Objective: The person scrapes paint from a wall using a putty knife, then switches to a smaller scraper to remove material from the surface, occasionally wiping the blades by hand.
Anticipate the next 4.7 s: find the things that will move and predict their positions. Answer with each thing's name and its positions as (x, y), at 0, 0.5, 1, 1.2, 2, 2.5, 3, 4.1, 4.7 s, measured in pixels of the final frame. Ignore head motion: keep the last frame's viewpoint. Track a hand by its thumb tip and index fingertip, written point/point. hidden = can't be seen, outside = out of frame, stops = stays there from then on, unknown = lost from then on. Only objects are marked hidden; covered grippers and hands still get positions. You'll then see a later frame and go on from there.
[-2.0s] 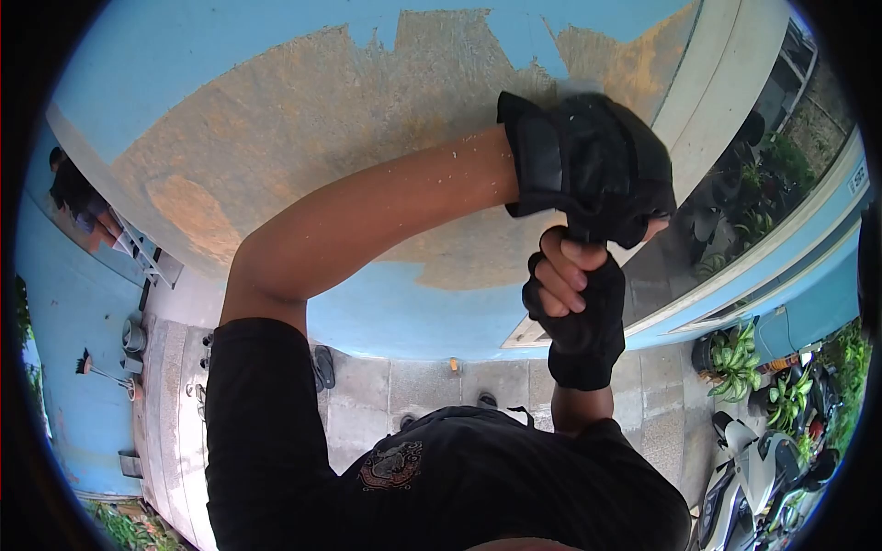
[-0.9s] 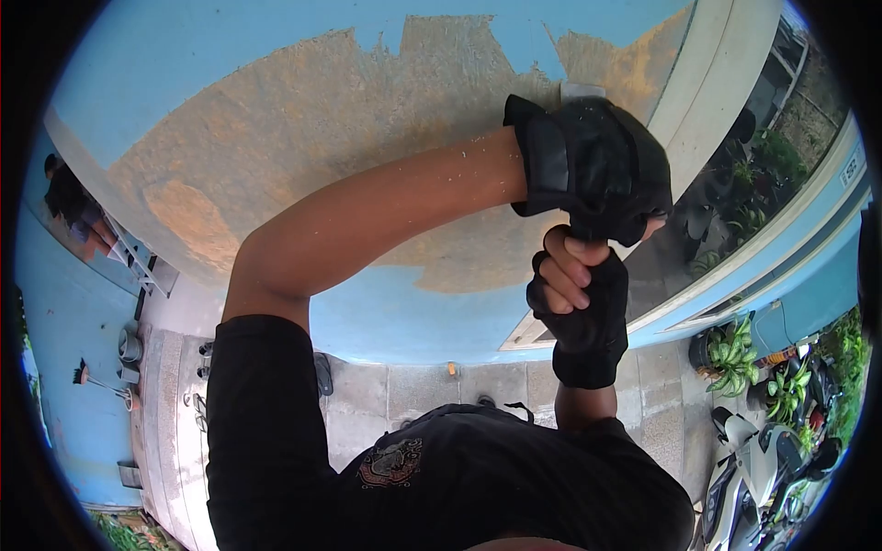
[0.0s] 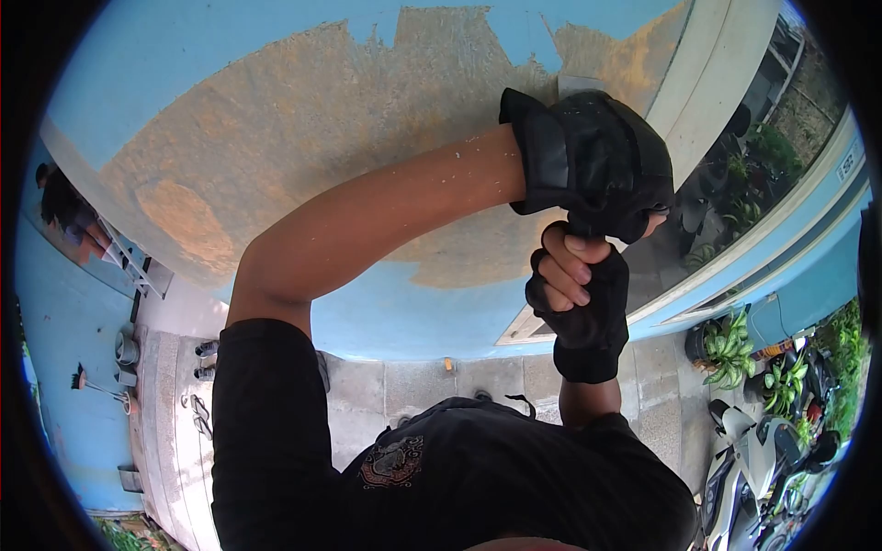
left hand: (633, 222)/(630, 216) (622, 224)/(620, 215) (625, 219)/(625, 211) (621, 219)/(623, 214) (622, 215)/(622, 209) (631, 226)/(628, 217) (631, 221)/(631, 215) (636, 213)/(631, 208) (639, 204)/(637, 198)
right hand: (579, 238)/(594, 264) (564, 239)/(580, 266) (567, 228)/(583, 260) (573, 240)/(590, 269) (571, 240)/(586, 268) (577, 238)/(594, 265) (581, 231)/(598, 261) (577, 231)/(597, 259) (582, 219)/(599, 247)

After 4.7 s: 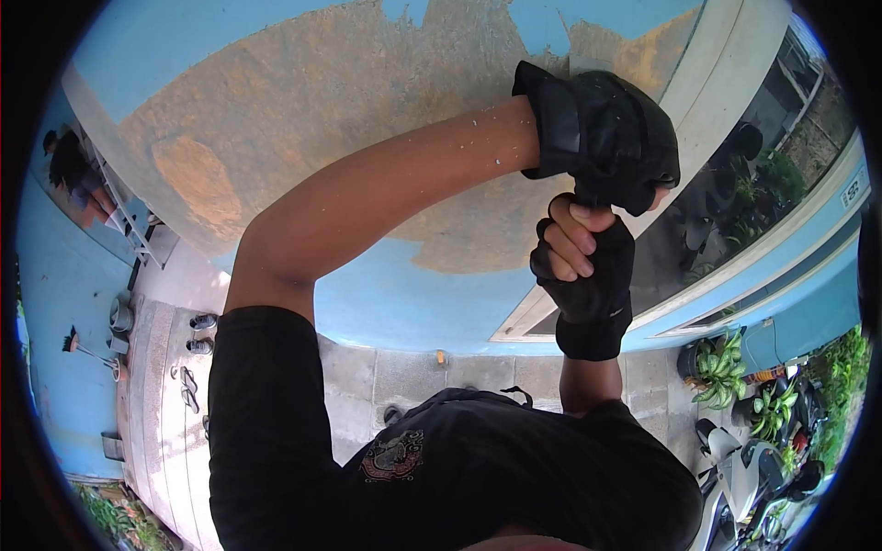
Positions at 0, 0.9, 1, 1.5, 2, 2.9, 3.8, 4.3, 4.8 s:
metal putty knife with dark handle: (590, 66) (457, 287) (413, 291) (321, 321) (319, 342) (275, 315) (206, 352) (200, 358) (218, 349)
left hand: (641, 195)/(639, 190) (465, 341)/(464, 320) (452, 335)/(458, 312) (345, 337)/(353, 337) (313, 361)/(322, 364) (282, 349)/(280, 349) (232, 354)/(236, 337) (346, 372)/(321, 336) (300, 408)/(312, 394)
right hand: (584, 202)/(600, 231) (473, 317)/(464, 285) (440, 316)/(423, 286) (337, 359)/(317, 324) (221, 388)/(216, 380) (234, 422)/(232, 414) (245, 377)/(242, 370) (225, 364)/(232, 363) (238, 351)/(237, 343)

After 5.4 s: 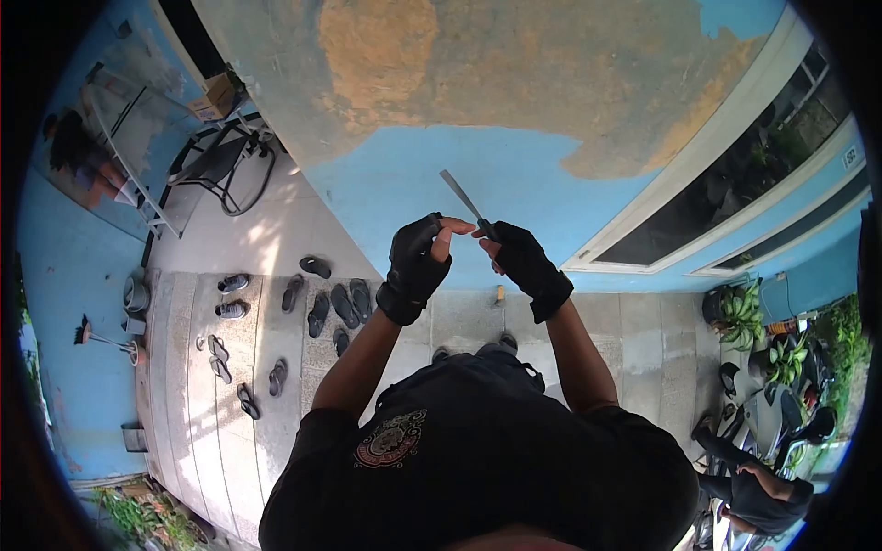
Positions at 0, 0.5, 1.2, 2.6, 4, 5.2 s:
metal putty knife with dark handle: (469, 204) (543, 213) (630, 179) (706, 50) (715, 48) (718, 46)
left hand: (451, 229)/(464, 227) (528, 236)/(537, 239) (630, 198)/(631, 203) (744, 126)/(735, 116) (741, 119)/(745, 117) (741, 118)/(744, 117)
right hand: (481, 245)/(475, 240) (546, 253)/(538, 244) (637, 216)/(625, 209) (717, 119)/(717, 135) (721, 116)/(725, 126) (722, 114)/(726, 124)

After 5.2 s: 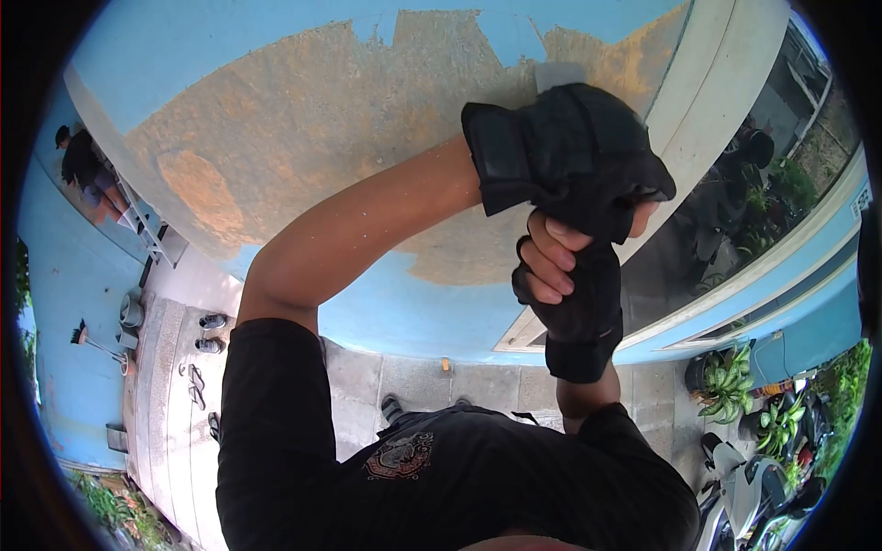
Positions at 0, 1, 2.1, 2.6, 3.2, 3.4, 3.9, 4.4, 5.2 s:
metal putty knife with dark handle: (560, 77) (563, 64) (559, 75) (550, 61) (553, 78) (556, 79) (558, 67) (544, 191) (519, 307)
left hand: (620, 211)/(626, 207) (626, 205)/(626, 201) (637, 199)/(626, 188) (637, 195)/(626, 183) (632, 204)/(623, 191) (636, 203)/(625, 193) (640, 197)/(626, 185) (647, 185)/(633, 172) (463, 334)/(468, 328)
right hand: (563, 216)/(570, 234) (573, 208)/(580, 229) (570, 214)/(584, 238) (562, 205)/(575, 225) (562, 211)/(578, 240) (567, 212)/(579, 241) (573, 206)/(585, 232) (571, 192)/(586, 223) (497, 355)/(521, 313)

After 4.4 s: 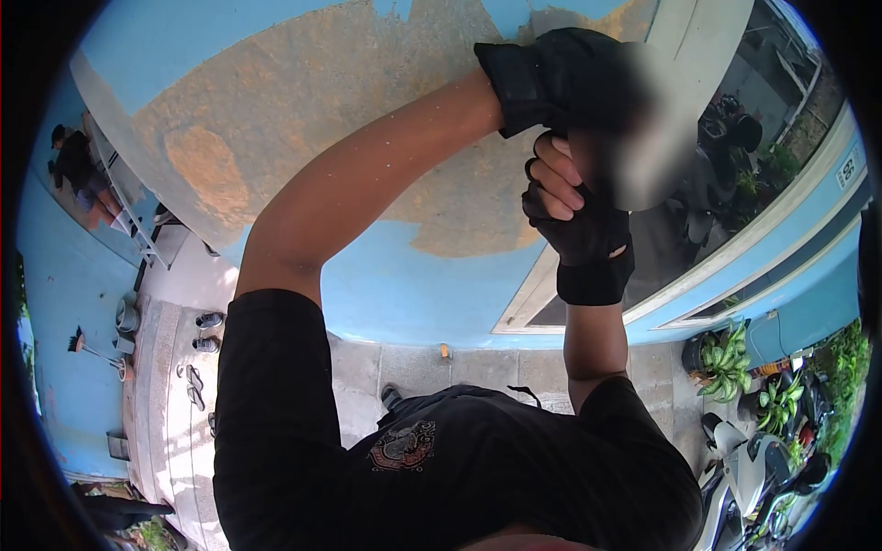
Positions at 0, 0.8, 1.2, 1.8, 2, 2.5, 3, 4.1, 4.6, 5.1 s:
metal putty knife with dark handle: (542, 147) (522, 266) (455, 310) (363, 333) (326, 388) (403, 397) (393, 355) (500, 283) (544, 114) hidden
left hand: (633, 136)/(620, 126) (468, 300)/(472, 294) (441, 338)/(447, 314) (463, 339)/(471, 326) (472, 326)/(476, 313) (488, 339)/(488, 328) (481, 352)/(480, 341) (437, 324)/(446, 324) (549, 248)/(568, 236) (618, 146)/(603, 126)
right hand: (568, 141)/(582, 167) (504, 314)/(524, 273) (447, 354)/(459, 315) (377, 378)/(370, 348) (365, 422)/(346, 392) (437, 429)/(421, 405) (416, 393)/(411, 365) (484, 316)/(493, 297) (517, 234)/(530, 198) (571, 157)/(585, 190)

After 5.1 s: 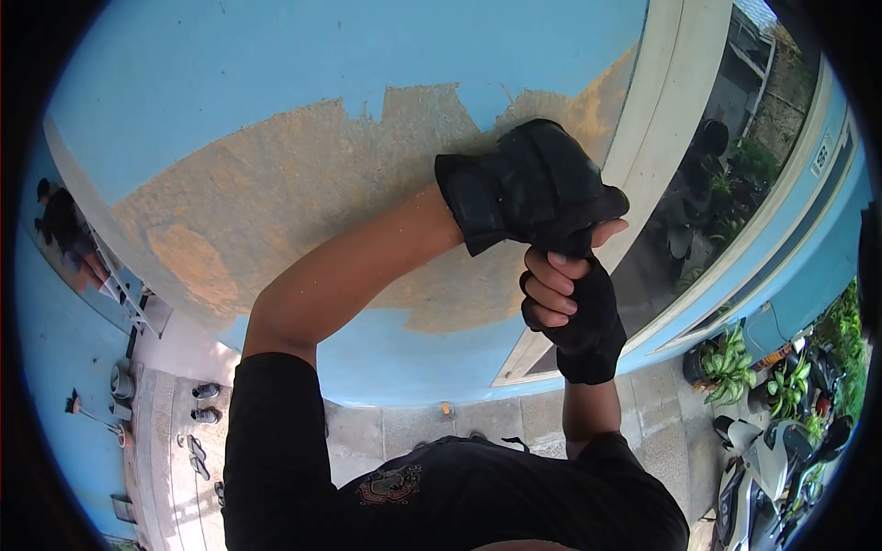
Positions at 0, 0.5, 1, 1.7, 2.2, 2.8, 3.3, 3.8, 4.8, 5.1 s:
metal putty knife with dark handle: hidden hidden hidden (528, 126) (523, 111) (522, 122) (517, 117) (516, 112) (518, 121) (518, 111)
left hand: (601, 230)/(585, 210) (605, 220)/(583, 202) (606, 218)/(605, 201) (608, 231)/(606, 216) (601, 229)/(603, 217) (603, 232)/(616, 219) (599, 231)/(607, 220) (598, 228)/(602, 216) (596, 238)/(601, 229) (594, 231)/(603, 220)
right hand: (555, 250)/(571, 281) (556, 245)/(572, 272) (552, 235)/(572, 267) (555, 247)/(573, 271) (555, 241)/(571, 265) (551, 250)/(562, 269) (543, 251)/(556, 269) (541, 246)/(555, 270) (537, 258)/(553, 283) (538, 247)/(551, 268)

